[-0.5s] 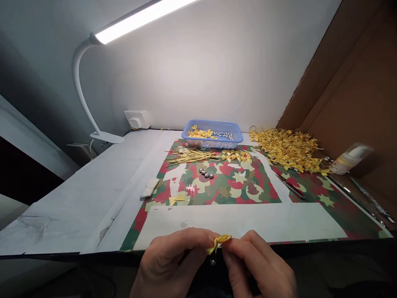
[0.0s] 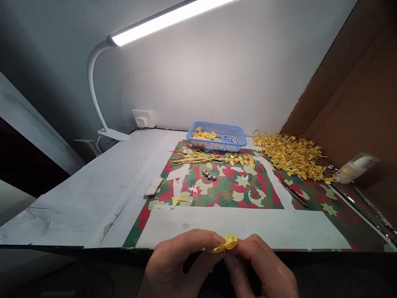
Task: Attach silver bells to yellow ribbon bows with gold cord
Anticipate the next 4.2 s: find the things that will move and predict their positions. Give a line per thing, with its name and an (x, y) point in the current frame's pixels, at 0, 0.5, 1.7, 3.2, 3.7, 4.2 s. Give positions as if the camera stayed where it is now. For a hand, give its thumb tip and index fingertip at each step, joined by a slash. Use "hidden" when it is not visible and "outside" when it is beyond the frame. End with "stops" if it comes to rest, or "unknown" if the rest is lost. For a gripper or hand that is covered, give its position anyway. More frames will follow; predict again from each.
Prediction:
yellow ribbon bow: (226, 243) (222, 242) (224, 263) (206, 230) (201, 228) (198, 222)
gold cord loop: hidden hidden (216, 289) (222, 258) (220, 259) (202, 290)
left hand: (222, 249)/(226, 247) (225, 239)/(225, 252) (224, 246)/(219, 261) (205, 227)/(203, 239) (199, 225)/(198, 231) (195, 219)/(195, 229)

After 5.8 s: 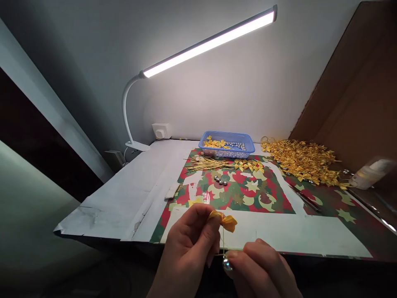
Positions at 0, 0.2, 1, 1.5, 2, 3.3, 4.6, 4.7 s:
yellow ribbon bow: (225, 221) (227, 228) (228, 244) (224, 237) (215, 241) (216, 252) (217, 247) (217, 243)
silver bell: hidden (220, 264) hidden hidden (209, 259) (211, 268) (211, 262) (211, 261)
gold cord loop: (223, 244) (231, 257) (235, 269) (237, 278) (235, 213) (241, 206) (242, 199) (242, 201)
left hand: (222, 215)/(218, 222) (222, 216)/(221, 224) (224, 228)/(223, 243) (221, 230)/(220, 242) (214, 231)/(218, 244) (215, 238)/(215, 255) (219, 238)/(212, 249) (219, 238)/(213, 251)

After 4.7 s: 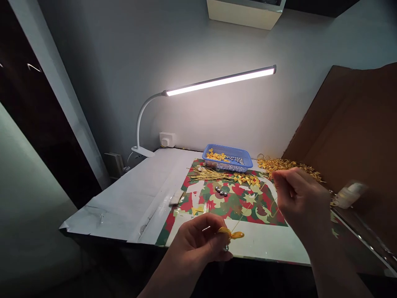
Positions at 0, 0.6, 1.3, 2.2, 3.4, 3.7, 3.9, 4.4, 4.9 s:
yellow ribbon bow: (231, 234) (233, 234) (235, 237) (235, 244) (231, 232) (232, 230) (232, 230) (232, 230) (233, 235)
silver bell: (226, 248) (233, 248) (230, 251) (234, 257) (236, 243) (238, 246) (236, 247) (231, 249) (230, 250)
gold cord loop: (250, 203) (251, 202) (251, 205) (248, 210) (244, 268) (246, 268) (248, 264) (254, 254) (244, 260)
left hand: (233, 230)/(227, 241) (231, 227)/(228, 238) (233, 227)/(230, 240) (236, 236)/(231, 249) (232, 230)/(227, 239) (231, 228)/(224, 237) (232, 229)/(226, 239) (232, 227)/(228, 238) (231, 231)/(229, 243)
right hand: (273, 176)/(273, 184) (272, 176)/(271, 184) (273, 176)/(272, 185) (269, 175)/(266, 182) (239, 232)/(232, 251) (240, 239)/(234, 256) unknown

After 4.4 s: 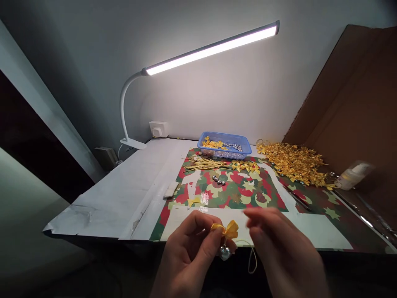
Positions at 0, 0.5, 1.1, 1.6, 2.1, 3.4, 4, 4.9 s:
yellow ribbon bow: (226, 230) (226, 235) (228, 240) (227, 239) (234, 240) (230, 238) (232, 237) (233, 255)
silver bell: (225, 252) (224, 253) (228, 254) (230, 252) (226, 244) (232, 249) (233, 250) (230, 261)
gold cord loop: (251, 257) (240, 262) (232, 215) (234, 229) (232, 227) (236, 230) (237, 230) (235, 236)
left hand: (225, 227)/(221, 239) (225, 231)/(222, 244) (227, 236)/(219, 256) unknown
right hand: (247, 229)/(237, 223) (236, 227)/(236, 244) (241, 210)/(234, 220) (232, 235)/(241, 254) (237, 235)/(244, 255) (239, 235)/(238, 258) (239, 238)/(239, 261) (239, 228)/(244, 252)

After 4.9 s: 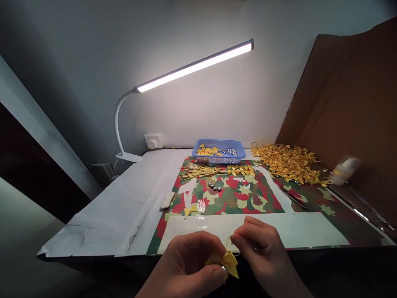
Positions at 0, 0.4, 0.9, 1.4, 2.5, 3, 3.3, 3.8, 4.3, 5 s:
yellow ribbon bow: (226, 262) (219, 254) (226, 247) (236, 227) (223, 215) stops
silver bell: (223, 267) (219, 264) (227, 243) (231, 230) (220, 219) stops
gold cord loop: (230, 243) (236, 244) (241, 242) (245, 241) (245, 214) stops
gold cord strand: hidden hidden hidden hidden hidden hidden (203, 162) (206, 154) (208, 162) (242, 221)
left hand: (233, 272)/(228, 267) (225, 262)/(221, 215) (222, 242)/(230, 225) (233, 222)/(237, 226) (209, 172)/(208, 170) (208, 174)/(206, 169) (208, 164)/(206, 163) (208, 156)/(207, 154) (215, 159)/(214, 158) (245, 232)/(242, 243)
right hand: (233, 233)/(240, 258) (234, 235)/(227, 234) (231, 242)/(235, 256) (246, 215)/(240, 215) (254, 190)/(251, 185) unknown

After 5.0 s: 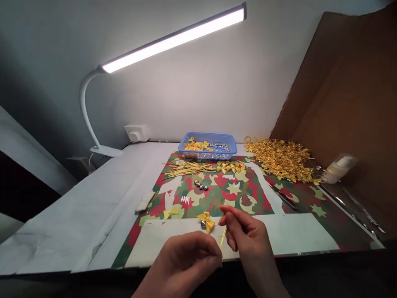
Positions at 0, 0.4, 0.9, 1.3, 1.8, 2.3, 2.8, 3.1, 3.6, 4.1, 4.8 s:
gold cord strand: (223, 236) (210, 259) (208, 262) (211, 263) (211, 254) (211, 263) (209, 269) (211, 265) (213, 263) (212, 266) (213, 255)
left hand: (225, 252)/(220, 266) (216, 265)/(215, 263) (216, 272)/(216, 272) (220, 272)/(216, 275) (219, 268)/(214, 276) (210, 269)/(215, 282) (215, 277)/(214, 278) (216, 269)/(217, 277) (213, 271)/(214, 284) (213, 268)/(212, 283) (213, 255)/(214, 268)
right hand: (226, 212)/(218, 210) (225, 247)/(208, 233) (223, 248)/(205, 237) (220, 249)/(204, 238) (217, 255)/(210, 250) (213, 264)/(218, 273) (214, 260)/(220, 274) (215, 259)/(219, 274) (221, 254)/(219, 272) (221, 260)/(217, 279) (217, 251)/(218, 268)

